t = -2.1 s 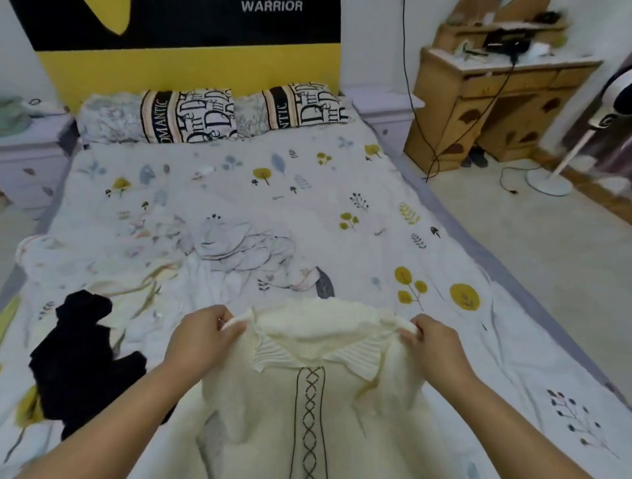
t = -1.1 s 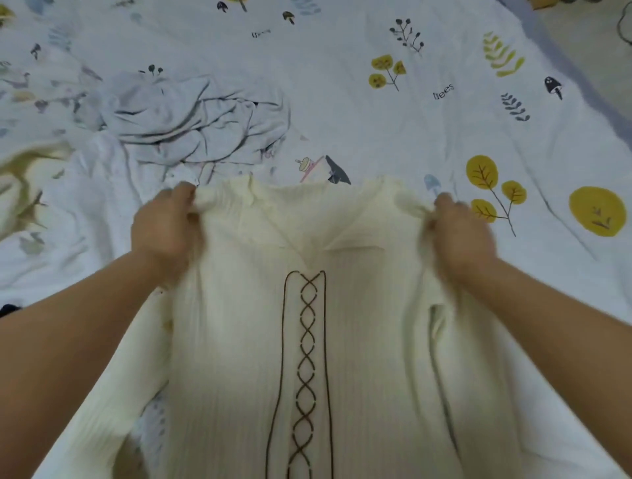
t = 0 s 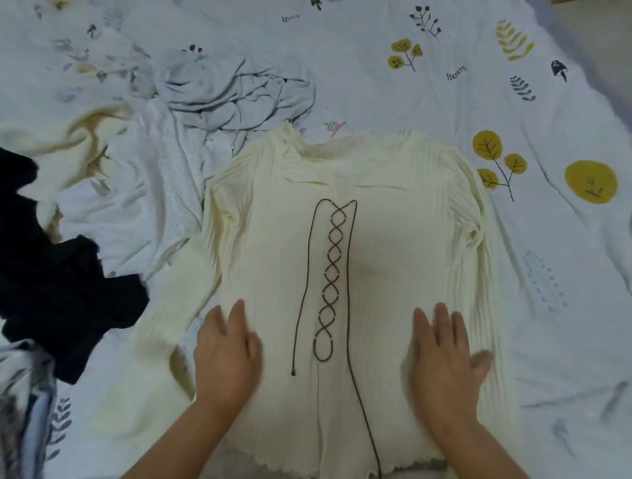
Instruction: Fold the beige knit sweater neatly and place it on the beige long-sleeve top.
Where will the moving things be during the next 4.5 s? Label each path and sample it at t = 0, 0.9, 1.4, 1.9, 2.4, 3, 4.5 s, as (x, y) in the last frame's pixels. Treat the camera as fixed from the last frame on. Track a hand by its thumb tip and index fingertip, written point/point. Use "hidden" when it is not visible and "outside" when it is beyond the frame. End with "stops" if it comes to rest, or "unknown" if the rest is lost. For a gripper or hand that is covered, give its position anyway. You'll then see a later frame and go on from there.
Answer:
beige knit sweater with brown lacing: (341, 301) (329, 329) (323, 331) (330, 331) (347, 307) (350, 292) (349, 300)
left hand: (247, 339)/(236, 312) (183, 358)/(173, 337) (151, 324)/(146, 290) (251, 269)/(266, 268) (243, 199)/(263, 177) (269, 184)/(253, 187) (394, 308)/(400, 271)
right hand: (413, 350)/(415, 315) (349, 323)/(353, 333) (309, 295)/(335, 263) (357, 340)/(342, 322) (354, 319)/(404, 288) (383, 317)/(411, 301) (485, 347)/(490, 357)

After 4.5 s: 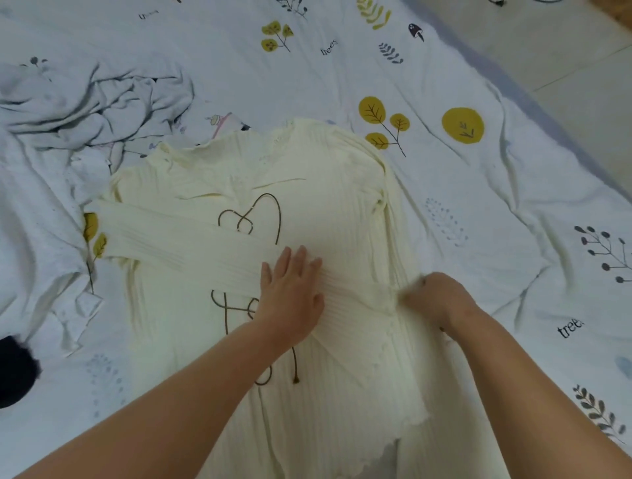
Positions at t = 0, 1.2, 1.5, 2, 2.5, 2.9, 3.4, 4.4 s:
beige knit sweater with brown lacing: (272, 291) (242, 308) (246, 307) (261, 295) (264, 290) (263, 297) (256, 303) (240, 247)
left hand: (318, 286)/(317, 247) (251, 299)/(261, 276) (218, 294)/(201, 284) (184, 325)/(194, 327) (214, 324)/(208, 291) (204, 335)/(199, 301) (99, 454)/(178, 381) (151, 267)/(149, 270)
right hand: (407, 297)/(414, 304) (285, 327)/(275, 326) (212, 355)/(211, 336) (314, 186)/(328, 190) (292, 228)/(317, 186) (316, 241)/(317, 201) (445, 404)/(368, 347) (328, 246)/(341, 252)

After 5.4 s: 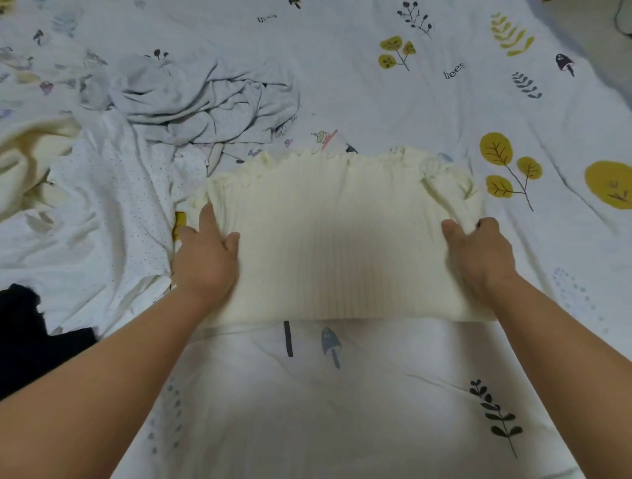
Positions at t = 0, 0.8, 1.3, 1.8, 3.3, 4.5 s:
beige knit sweater with brown lacing: (341, 242) (340, 317) (341, 310) (342, 314) (234, 333) (227, 377)
left hand: (231, 230)/(203, 203) (207, 269)/(179, 241) (289, 301)/(264, 258) (346, 360)/(343, 302) (216, 349)/(178, 298) (211, 384)/(172, 330)
right hand: (450, 217)/(471, 226) (489, 253)/(523, 234) (372, 302)/(391, 258) (485, 346)/(496, 351) (249, 401)/(271, 348) (263, 386)/(302, 319)

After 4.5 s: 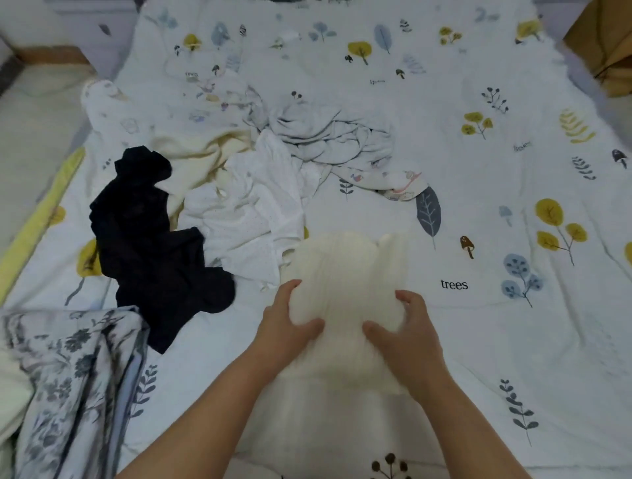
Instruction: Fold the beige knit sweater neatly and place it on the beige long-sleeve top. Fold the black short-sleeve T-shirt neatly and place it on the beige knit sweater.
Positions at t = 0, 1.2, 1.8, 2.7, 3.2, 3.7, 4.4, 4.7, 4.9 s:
beige knit sweater with brown lacing: (344, 308) outside outside outside outside stops
black short-sleeve T-shirt: (153, 252) (153, 252) (153, 252) (153, 252) (153, 252) (153, 252) (165, 252) (163, 253) (124, 212)
left hand: (324, 316)/(303, 277) outside outside outside outside (22, 325)/(51, 306) (138, 229)/(106, 205) (125, 230)/(122, 222) (91, 187)/(101, 170)
right hand: (363, 322)/(391, 290) outside outside outside outside (141, 333)/(156, 301) (236, 246)/(234, 224) (200, 263)/(198, 237) (163, 238)/(173, 188)

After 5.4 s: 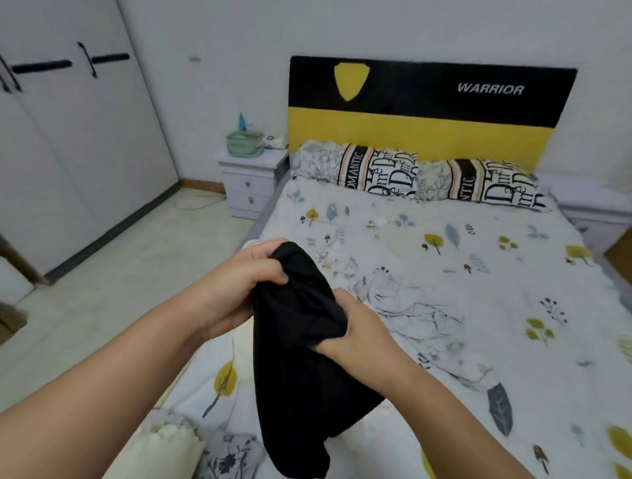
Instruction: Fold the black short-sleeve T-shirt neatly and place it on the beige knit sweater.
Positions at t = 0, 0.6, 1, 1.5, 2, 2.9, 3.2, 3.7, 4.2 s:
black short-sleeve T-shirt: (301, 360) (468, 329) outside (487, 450) (433, 478) outside hidden outside outside
left hand: (285, 288)/(305, 276) (319, 165)/(320, 193) unknown
right hand: (296, 341)/(310, 309) outside/(623, 67) unknown

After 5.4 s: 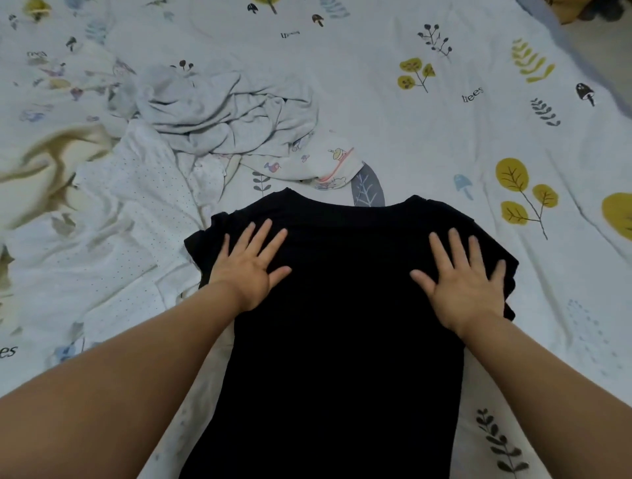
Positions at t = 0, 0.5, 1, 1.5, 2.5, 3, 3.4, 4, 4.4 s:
black short-sleeve T-shirt: (346, 341) (341, 395) (335, 452) outside (335, 394) (344, 350) (347, 347) (337, 339) (338, 328)
left hand: (287, 264)/(280, 226) (256, 368)/(237, 330) outside outside (239, 322)/(235, 299) (206, 237)/(195, 237) (300, 228)/(287, 229) (273, 219)/(269, 224) (274, 204)/(258, 174)
right hand: (416, 267)/(434, 231) (411, 385)/(438, 338) outside outside (446, 350)/(452, 328) (485, 267)/(489, 267) (425, 239)/(432, 231) (401, 229)/(413, 232) (397, 209)/(423, 175)

